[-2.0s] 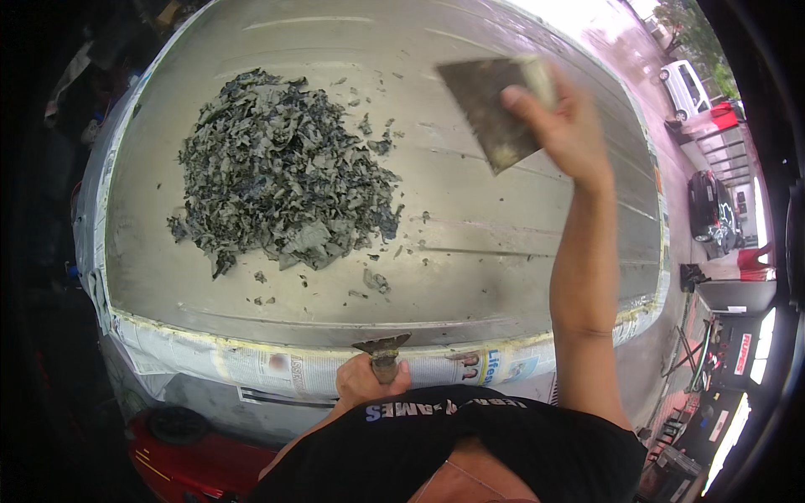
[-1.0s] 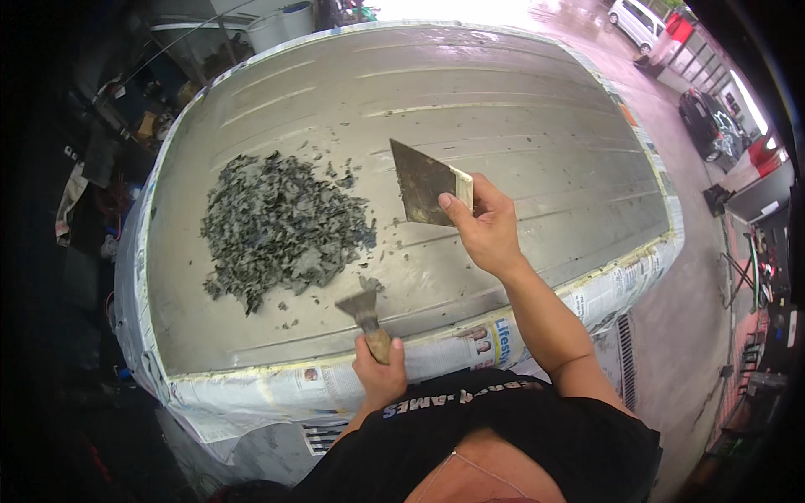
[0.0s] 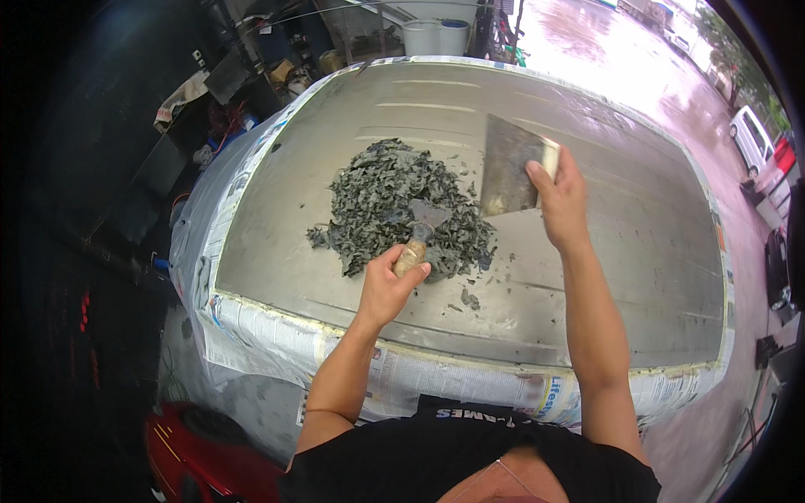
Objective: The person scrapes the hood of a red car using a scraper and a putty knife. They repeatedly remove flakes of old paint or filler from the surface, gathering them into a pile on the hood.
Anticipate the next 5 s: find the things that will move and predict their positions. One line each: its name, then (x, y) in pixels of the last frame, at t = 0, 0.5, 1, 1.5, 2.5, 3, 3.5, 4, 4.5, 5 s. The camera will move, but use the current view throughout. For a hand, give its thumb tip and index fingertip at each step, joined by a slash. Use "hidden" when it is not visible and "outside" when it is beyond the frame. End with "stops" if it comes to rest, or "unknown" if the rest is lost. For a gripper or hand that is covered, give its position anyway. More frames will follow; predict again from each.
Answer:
wide metal putty blade with white grip: (516, 163) (480, 225) (523, 189) (491, 208) (457, 238) (436, 277) (451, 280) (399, 320) (400, 326) (406, 329)
narrow scraper with wooden handle: (420, 234) (426, 236) (376, 217) (381, 193) (403, 301) (426, 308) (473, 301) (614, 283) (684, 275) (684, 270)
left hand: (427, 266)/(420, 265) (432, 265)/(423, 254) (389, 239)/(381, 231) (376, 220)/(363, 207) (409, 317)/(419, 309) (429, 305)/(433, 299) (469, 329)/(469, 312) (437, 355)/(410, 321) (435, 354)/(412, 326) (439, 356)/(416, 327)
right hand: (529, 166)/(534, 146) (489, 209)/(480, 192) (538, 182)/(541, 168) (505, 210)/(509, 200) (472, 249)/(476, 239) (470, 297)/(470, 300) (466, 316)/(471, 311) (610, 297)/(618, 285) (686, 277)/(688, 278) (686, 274)/(687, 272)

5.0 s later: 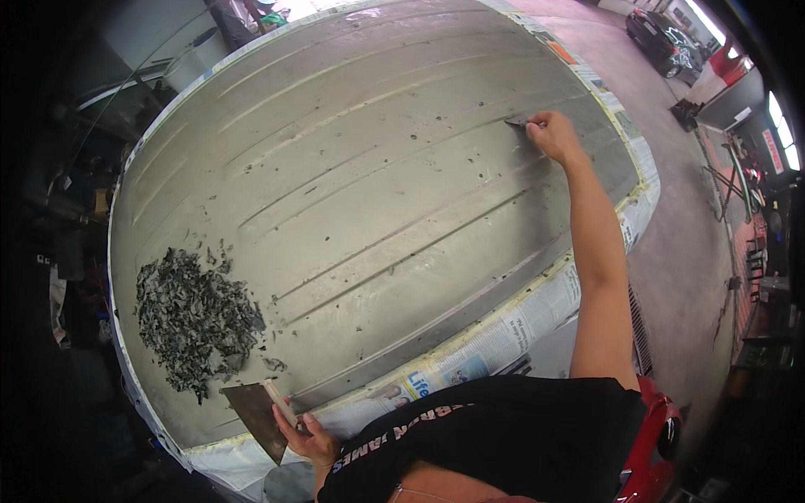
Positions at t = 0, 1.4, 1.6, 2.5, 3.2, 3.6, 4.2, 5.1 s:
wide metal putty blade with white grip: (260, 415) (270, 415) (274, 415) (276, 412) (283, 412) (289, 412) stops
narrow scraper with wooden handle: (525, 123) (465, 135) (476, 125) (463, 114) (343, 167) (341, 161) stops
left hand: (303, 415)/(269, 405) (314, 418)/(281, 406) (317, 416)/(284, 405) (317, 416)/(287, 403) (321, 417)/(290, 406) (326, 418)/(293, 405) (332, 422)/(297, 406) (335, 421)/(297, 406)
right hand: (529, 126)/(532, 122) (469, 140)/(474, 133) (481, 130)/(482, 128) (468, 112)/(471, 116) (352, 165)/(355, 157) (347, 160)/(349, 150) stops

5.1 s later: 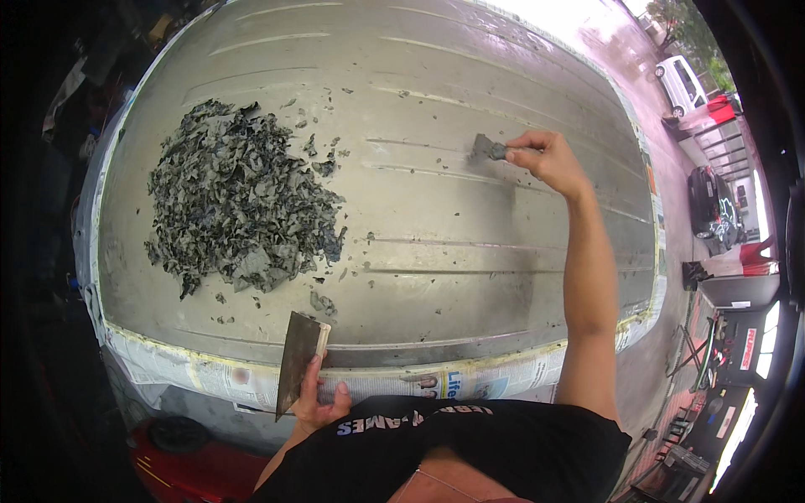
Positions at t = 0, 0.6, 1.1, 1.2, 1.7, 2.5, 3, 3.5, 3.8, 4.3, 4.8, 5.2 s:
wide metal putty blade with white grip: (301, 356) (307, 351) (305, 350) (308, 352) (306, 355) (313, 357) (315, 353) (322, 354) stops
narrow scraper with wooden handle: (498, 151) (525, 172) (471, 126) (489, 130) (469, 113) (437, 190) (447, 191) (417, 166) (413, 162) (420, 164) (395, 160) (397, 171)
left hand: (341, 386)/(310, 355) (343, 385)/(316, 352) (343, 383)/(316, 352) (347, 385)/(319, 354) (345, 385)/(315, 355) (348, 385)/(323, 355) (350, 385)/(324, 354) (352, 386)/(326, 354) (352, 386)/(327, 354) (353, 386)/(327, 356) (356, 391)/(332, 360) (354, 390)/(327, 355)
right hand: (509, 157)/(510, 154) (536, 178)/(535, 172) (484, 132)/(486, 126) (504, 130)/(504, 124) (467, 91)/(488, 97) (438, 167)/(451, 162) (459, 209)/(461, 179) (426, 190)/(423, 167) (429, 189)/(422, 166) (436, 186)/(428, 163) (414, 183)/(409, 160) (420, 179)/(419, 161)

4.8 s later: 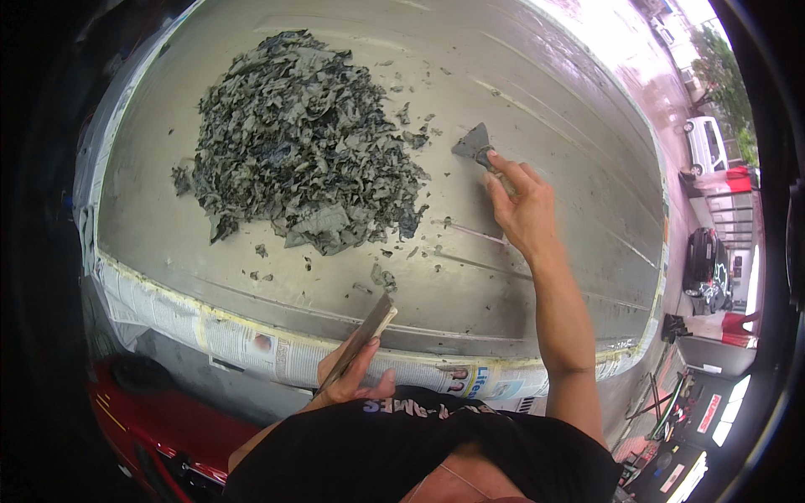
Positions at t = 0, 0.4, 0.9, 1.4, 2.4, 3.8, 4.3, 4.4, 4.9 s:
wide metal putty blade with white grip: (361, 340) (358, 335) (360, 333) (363, 336) (360, 342) (348, 319) (341, 307) (340, 305) (348, 303)
narrow scraper with wooden handle: (483, 155) (482, 166) (499, 103) (499, 103) (520, 115) (454, 143) (532, 326) (538, 345) (477, 366)
left hand: (387, 373)/(375, 339) (385, 372)/(372, 333) (386, 373)/(371, 337) (387, 375)/(373, 341) (387, 380)/(372, 345) (379, 364)/(363, 329) (371, 346)/(357, 316) (370, 343)/(358, 311) (374, 339)/(366, 307)
right hand: (496, 182)/(497, 160) (503, 181)/(505, 163) (509, 113)/(513, 108) (509, 108)/(515, 111) (519, 123)/(529, 120) (471, 171)/(479, 138) (523, 352)/(539, 326) (525, 371)/(540, 348) (463, 396)/(481, 366)

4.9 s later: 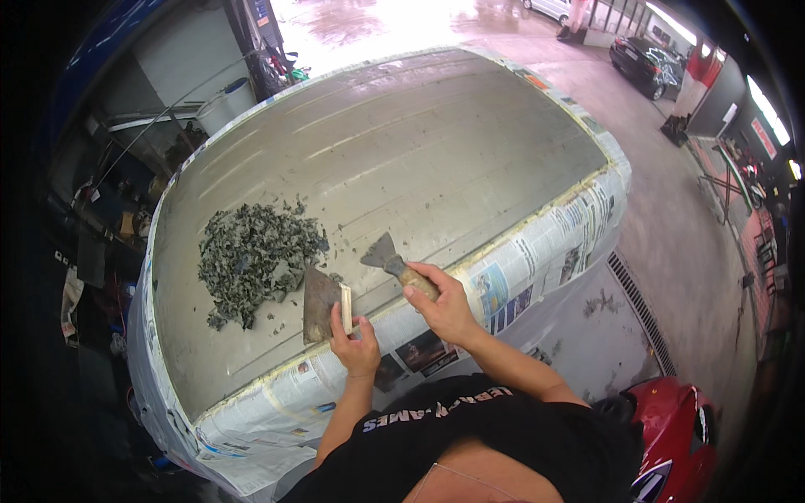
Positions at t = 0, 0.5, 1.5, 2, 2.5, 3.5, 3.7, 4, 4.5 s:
wide metal putty blade with white grip: (324, 306) (333, 302) (228, 294) (229, 298) (191, 341) (257, 362) stops
narrow scraper with wooden handle: (396, 267) (388, 257) (246, 256) (242, 279) (212, 176) (279, 132) (302, 191) (311, 224) (307, 231)
left hand: (361, 318)/(336, 300) (352, 315)/(342, 300) (227, 295)/(225, 287) (231, 297)/(229, 289) (200, 338)/(199, 338) (259, 361)/(261, 358) (260, 359)/(262, 356) (261, 359)/(264, 355) (263, 363)/(268, 363)
right hand: (407, 290)/(408, 268) (399, 281)/(401, 262) (261, 259)/(255, 243) (253, 280)/(249, 267) (228, 191)/(234, 186) (295, 164)/(299, 150) (312, 198)/(314, 191) (322, 231)/(324, 228) (319, 239)/(319, 235)

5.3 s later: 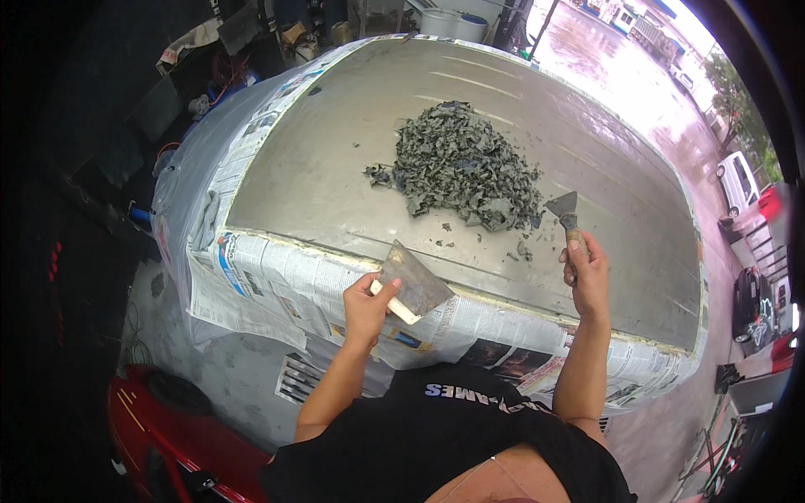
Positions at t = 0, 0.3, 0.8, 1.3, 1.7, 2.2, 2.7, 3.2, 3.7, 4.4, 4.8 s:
wide metal putty blade with white grip: (409, 284) (414, 286) (417, 283) (428, 279) stops
narrow scraper with wooden handle: (569, 223) (580, 225) (580, 222) (575, 219) (630, 219) (570, 238) (576, 284) (549, 291) (560, 298) (567, 296) (568, 297)
left hand: (397, 283)/(393, 278) (401, 287)/(389, 278) (386, 285)/(379, 279) (368, 279)/(362, 269) (357, 263)/(347, 263) (392, 265)/(387, 261) (446, 269)/(441, 280) (442, 287)/(430, 254) (447, 295)/(434, 258) (449, 300)/(433, 263) (449, 303)/(446, 281)
right hand: (573, 241)/(568, 231) (582, 244)/(578, 233) (581, 243)/(577, 231) (573, 239)/(572, 229) (627, 240)/(616, 227) (573, 259)/(565, 244) (568, 310)/(580, 296) (556, 315)/(554, 301) (571, 316)/(562, 304) stops

